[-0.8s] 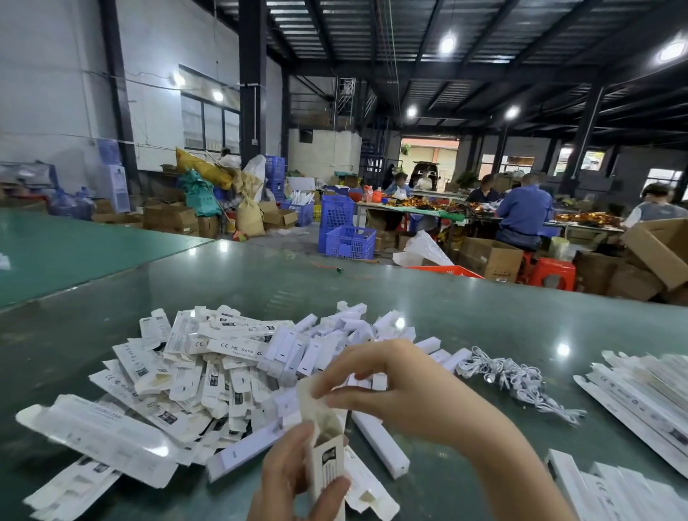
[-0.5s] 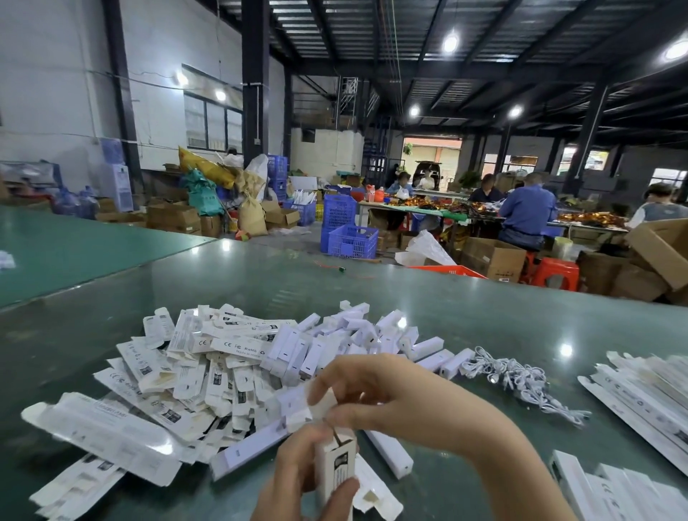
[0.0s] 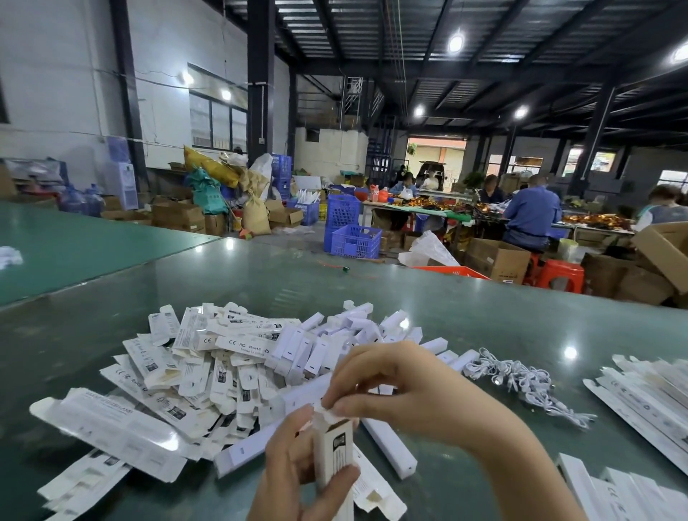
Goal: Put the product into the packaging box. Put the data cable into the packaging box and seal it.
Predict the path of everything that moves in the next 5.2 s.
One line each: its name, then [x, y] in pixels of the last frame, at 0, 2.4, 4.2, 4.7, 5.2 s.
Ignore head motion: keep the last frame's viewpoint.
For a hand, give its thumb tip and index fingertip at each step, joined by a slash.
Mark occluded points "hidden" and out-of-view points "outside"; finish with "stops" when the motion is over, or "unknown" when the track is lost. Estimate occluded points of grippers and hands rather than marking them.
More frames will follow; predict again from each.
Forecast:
white packaging box: [334, 467] [557, 474] stops
white packaging box: hidden hidden [318, 306] [329, 400] [301, 412]

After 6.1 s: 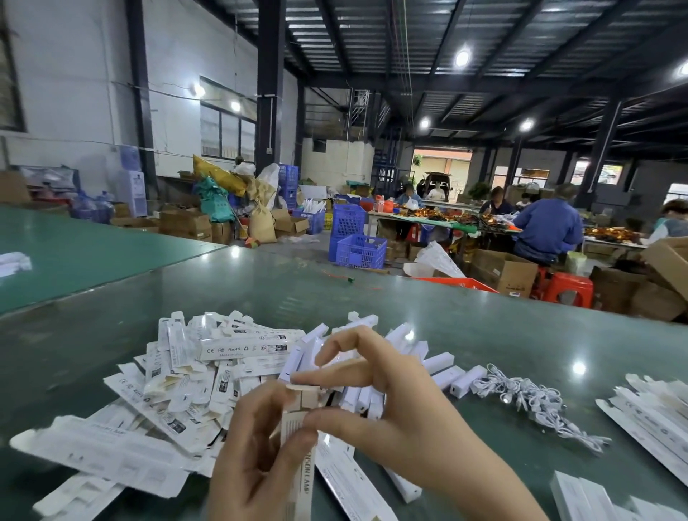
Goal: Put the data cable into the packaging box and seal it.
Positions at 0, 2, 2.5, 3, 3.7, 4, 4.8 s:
white packaging box: [299, 457] [265, 460] [322, 432] [301, 446] [335, 479] [337, 486] [352, 510]
white bar lamp: hidden hidden hidden hidden [435, 399] [380, 357] [354, 404]
right hand: [302, 414]/[314, 377] [277, 487]/[213, 432] [302, 441]/[329, 448] [386, 402]/[384, 389] [449, 369]/[454, 366] [418, 296]/[392, 288] [369, 380]/[311, 331]

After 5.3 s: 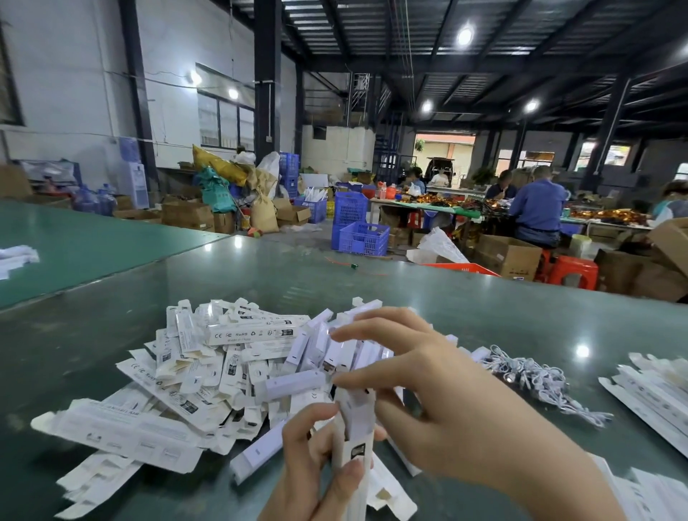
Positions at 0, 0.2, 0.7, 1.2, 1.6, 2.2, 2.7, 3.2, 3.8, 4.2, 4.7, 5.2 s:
white packaging box: [357, 473] [348, 469] [346, 460] [339, 457] [335, 453] [290, 442] [288, 445] [277, 440] [307, 455] stops
coiled white data cable: hidden hidden hidden hidden [473, 342] [331, 417] [339, 408] [312, 400] [304, 378] [313, 402] hidden hidden
left hand: [366, 469]/[337, 434] [354, 450]/[329, 413] [357, 471]/[342, 423] [388, 478]/[339, 435] [365, 462]/[342, 397] [322, 407]/[293, 395] [336, 423]/[291, 389] [298, 398]/[261, 374] [357, 436]/[301, 405] [343, 442]/[304, 397] [313, 433]/[297, 402] [317, 431]/[296, 400]
right hand: [376, 391]/[316, 388] [407, 370]/[340, 385] [472, 322]/[422, 326] [553, 418]/[566, 407] [474, 322]/[463, 317] [339, 411]/[332, 405] [330, 372]/[319, 375] [302, 421]/[290, 372] [311, 378]/[301, 348] [309, 399]/[302, 391] [303, 406]/[290, 419] [369, 391]/[306, 393]

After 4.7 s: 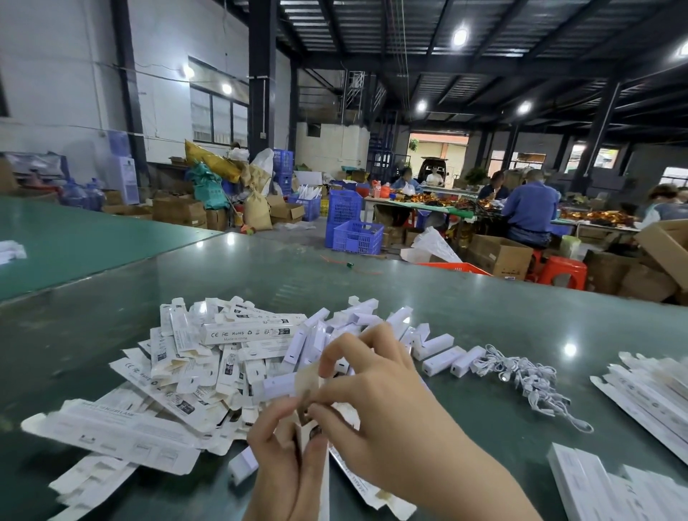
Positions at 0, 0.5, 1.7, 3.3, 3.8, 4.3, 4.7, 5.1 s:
white packaging box: [314, 457] [316, 455] [324, 463] hidden hidden [598, 485] stops
white bar lamp: [282, 386] [282, 386] [282, 386] [282, 386] [282, 386] [282, 386] [282, 386] [310, 380]
left hand: [314, 433]/[301, 402] [321, 432]/[300, 400] [326, 438]/[325, 411] unknown
right hand: [307, 407]/[294, 420] [373, 391]/[309, 394] [334, 399]/[301, 397] unknown

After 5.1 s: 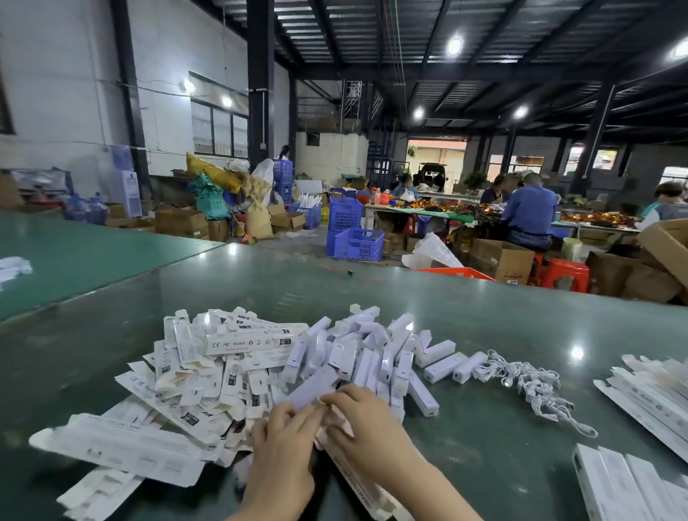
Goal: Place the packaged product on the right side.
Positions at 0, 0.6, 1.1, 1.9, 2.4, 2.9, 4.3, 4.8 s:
white packaging box: [335, 421] [345, 352] [338, 407] [318, 431] [311, 456] [309, 468] [313, 467] [340, 440]
left hand: [298, 489]/[329, 414] [355, 436]/[307, 364] [392, 482]/[351, 410] [360, 456]/[302, 381] [337, 467]/[297, 397] [348, 461]/[312, 422] [258, 379]/[275, 367] [334, 412]/[317, 372]
right hand: [329, 417]/[316, 389] [384, 331]/[376, 324] [320, 449]/[310, 335] [317, 408]/[314, 361] [320, 430]/[320, 390] [320, 405]/[319, 405] [347, 447]/[252, 399] [320, 431]/[337, 439]

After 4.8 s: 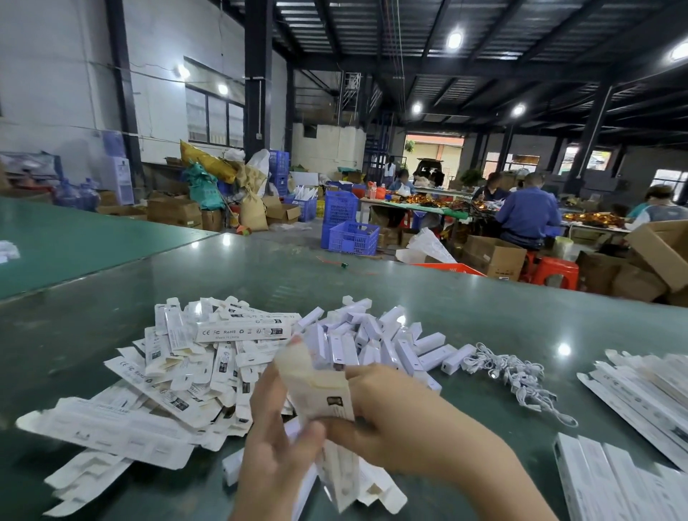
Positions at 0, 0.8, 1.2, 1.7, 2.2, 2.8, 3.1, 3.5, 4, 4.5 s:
white packaging box: [328, 424] [343, 447] [353, 453] [347, 462] [348, 469] [348, 469] [345, 462] [343, 458] [352, 463] [346, 461]
white bar lamp: [426, 380] [426, 380] [438, 349] [376, 344] [363, 360] [348, 402] hidden hidden hidden hidden
coiled white data cable: hidden hidden [546, 415] [546, 415] [546, 415] [546, 415] [546, 415] [511, 405] [495, 401] [468, 397]
left hand: [323, 397]/[308, 359] [394, 479]/[363, 425] [399, 508]/[347, 397] [386, 479]/[339, 398] [383, 480]/[334, 408] [383, 477]/[333, 403] [380, 473]/[332, 401] [391, 485]/[327, 401] [394, 487]/[344, 414] [387, 486]/[343, 411]
right hand: [308, 415]/[325, 423] [427, 388]/[436, 394] [446, 338]/[447, 325] [418, 293]/[390, 256] [387, 312]/[363, 280] [356, 345]/[339, 373] [343, 343]/[340, 396] [525, 400]/[529, 389] [488, 401]/[502, 412] [421, 344]/[403, 355]

